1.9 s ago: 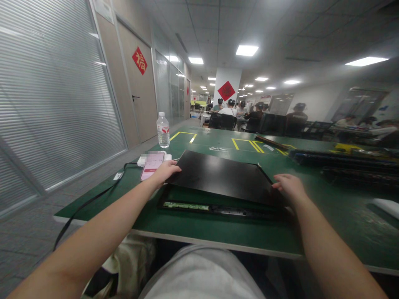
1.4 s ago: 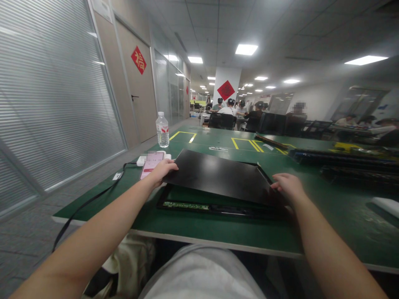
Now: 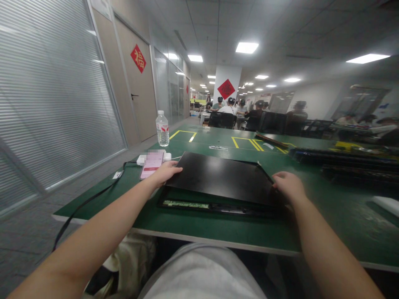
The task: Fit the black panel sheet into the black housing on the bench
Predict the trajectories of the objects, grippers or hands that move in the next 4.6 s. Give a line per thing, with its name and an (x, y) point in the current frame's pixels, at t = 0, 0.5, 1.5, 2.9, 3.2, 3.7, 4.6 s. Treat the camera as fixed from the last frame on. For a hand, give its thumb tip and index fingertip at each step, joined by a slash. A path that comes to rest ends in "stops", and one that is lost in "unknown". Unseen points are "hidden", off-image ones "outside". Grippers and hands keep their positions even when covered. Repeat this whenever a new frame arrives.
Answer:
left hand: (186, 170)/(186, 167) (186, 170)/(185, 167) (186, 170)/(184, 166) (184, 170)/(184, 165) (186, 171)/(184, 165) (187, 170)/(185, 165) (184, 176)/(182, 174)

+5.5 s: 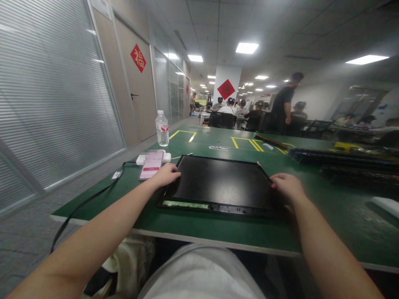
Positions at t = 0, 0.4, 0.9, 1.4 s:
left hand: (181, 175)/(179, 177) (174, 175)/(180, 177) stops

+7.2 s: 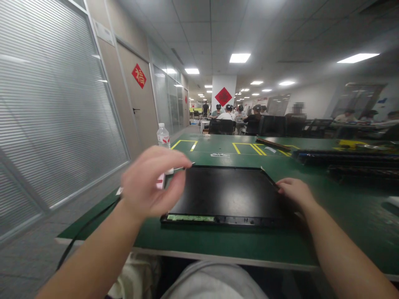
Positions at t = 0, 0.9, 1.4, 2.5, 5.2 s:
black panel sheet: (224, 191) (227, 190) (229, 186) (227, 185) (301, 174)
right hand: (281, 186)/(276, 185) (281, 193)/(277, 189) (282, 193)/(278, 189) (280, 193)/(275, 188) (317, 179)/(328, 175)

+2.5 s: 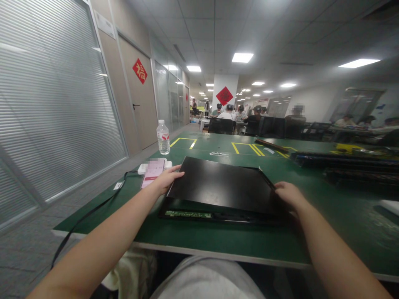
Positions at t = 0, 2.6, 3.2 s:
black panel sheet: (224, 184) (298, 175) (291, 175)
left hand: (186, 175)/(186, 166) (177, 186)/(188, 179) (181, 186)/(189, 182)
right hand: (277, 193)/(272, 188) (313, 181)/(324, 177) (306, 186)/(314, 184)

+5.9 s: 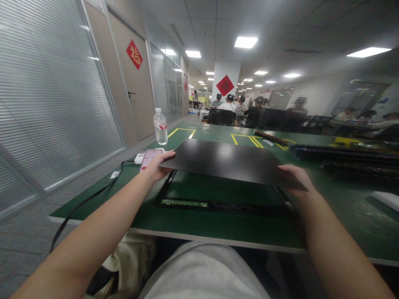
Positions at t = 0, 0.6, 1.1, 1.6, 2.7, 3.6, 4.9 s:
black panel sheet: (232, 161) (220, 163) (217, 162) (216, 160) (218, 166) (220, 169) (220, 172)
left hand: (176, 155)/(179, 151) (172, 152)/(175, 148) (170, 149)/(170, 146) (171, 149)/(169, 146) (178, 156)/(175, 154) unknown
right hand: (279, 169)/(278, 163) (268, 176)/(262, 171) (266, 177)/(259, 171) (266, 177)/(258, 170) (274, 174)/(270, 170) (275, 173)/(273, 172) (275, 176)/(272, 175)

